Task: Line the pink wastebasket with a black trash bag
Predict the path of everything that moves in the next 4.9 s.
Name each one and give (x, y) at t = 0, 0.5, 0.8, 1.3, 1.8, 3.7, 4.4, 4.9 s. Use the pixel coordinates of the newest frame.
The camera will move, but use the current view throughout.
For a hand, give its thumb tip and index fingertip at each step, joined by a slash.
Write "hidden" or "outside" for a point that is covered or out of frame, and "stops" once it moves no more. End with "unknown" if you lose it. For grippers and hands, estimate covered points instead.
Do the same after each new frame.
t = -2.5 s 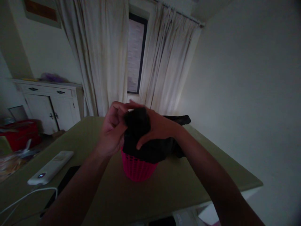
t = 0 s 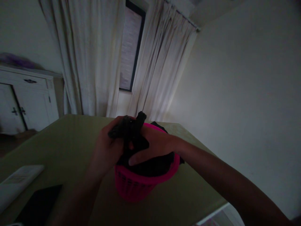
knotted black trash bag: (143, 154) (144, 155) (143, 156) (138, 154) (141, 153) (194, 152) stops
open black trash bag: (161, 128) (161, 128) (161, 128) (161, 128) (161, 128) (165, 140) (193, 68) (147, 133)
pink perforated wastebasket: (142, 180) (142, 180) (142, 180) (142, 180) (142, 180) (137, 151) (140, 153) (138, 174)
left hand: (128, 132)/(135, 125) (128, 139)/(144, 125) (125, 132)/(135, 124) (123, 118)/(125, 125) (115, 119)/(109, 116) (150, 173)/(152, 174) (150, 161)/(150, 161) (135, 141)/(132, 149)
right hand: (128, 160)/(128, 148) (128, 129)/(131, 128) (132, 147)/(129, 141) (143, 141)/(121, 146) (170, 148)/(159, 148) (166, 140)/(164, 138) (248, 59)/(227, 49) (181, 129)/(177, 119)

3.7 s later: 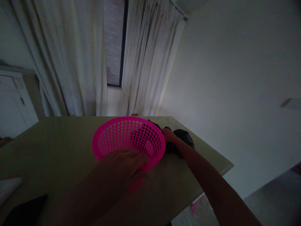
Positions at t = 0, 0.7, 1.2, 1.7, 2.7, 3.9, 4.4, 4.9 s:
open black trash bag: (159, 133) (182, 55) (139, 128) (139, 133) (133, 149) (132, 140) (129, 141) (131, 137)
pink perforated wastebasket: (129, 148) (132, 150) (131, 172) (131, 172) (131, 172) (130, 170) (134, 135) (135, 135)
left hand: (144, 169)/(147, 169) (142, 157)/(143, 157) (124, 138)/(122, 147) (118, 137)/(115, 139) (98, 171)/(97, 158) (108, 155)/(112, 150) (97, 123)/(100, 116) (143, 153)/(136, 150)
right hand: (160, 133)/(158, 132) (238, 40)/(216, 32) (173, 121)/(169, 111) (174, 135)/(168, 126) (166, 153)/(168, 157) (152, 143)/(150, 139) (158, 141)/(150, 139) (153, 143)/(150, 141)

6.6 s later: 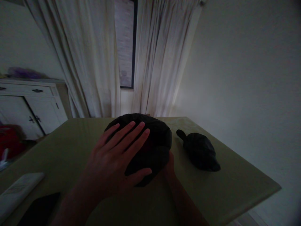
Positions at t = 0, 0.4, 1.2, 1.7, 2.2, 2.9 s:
left hand: (145, 162)/(150, 131) (146, 163)/(150, 131) (149, 168)/(154, 141) (133, 170)/(130, 173) (136, 163)/(134, 162) (136, 165)/(137, 159)

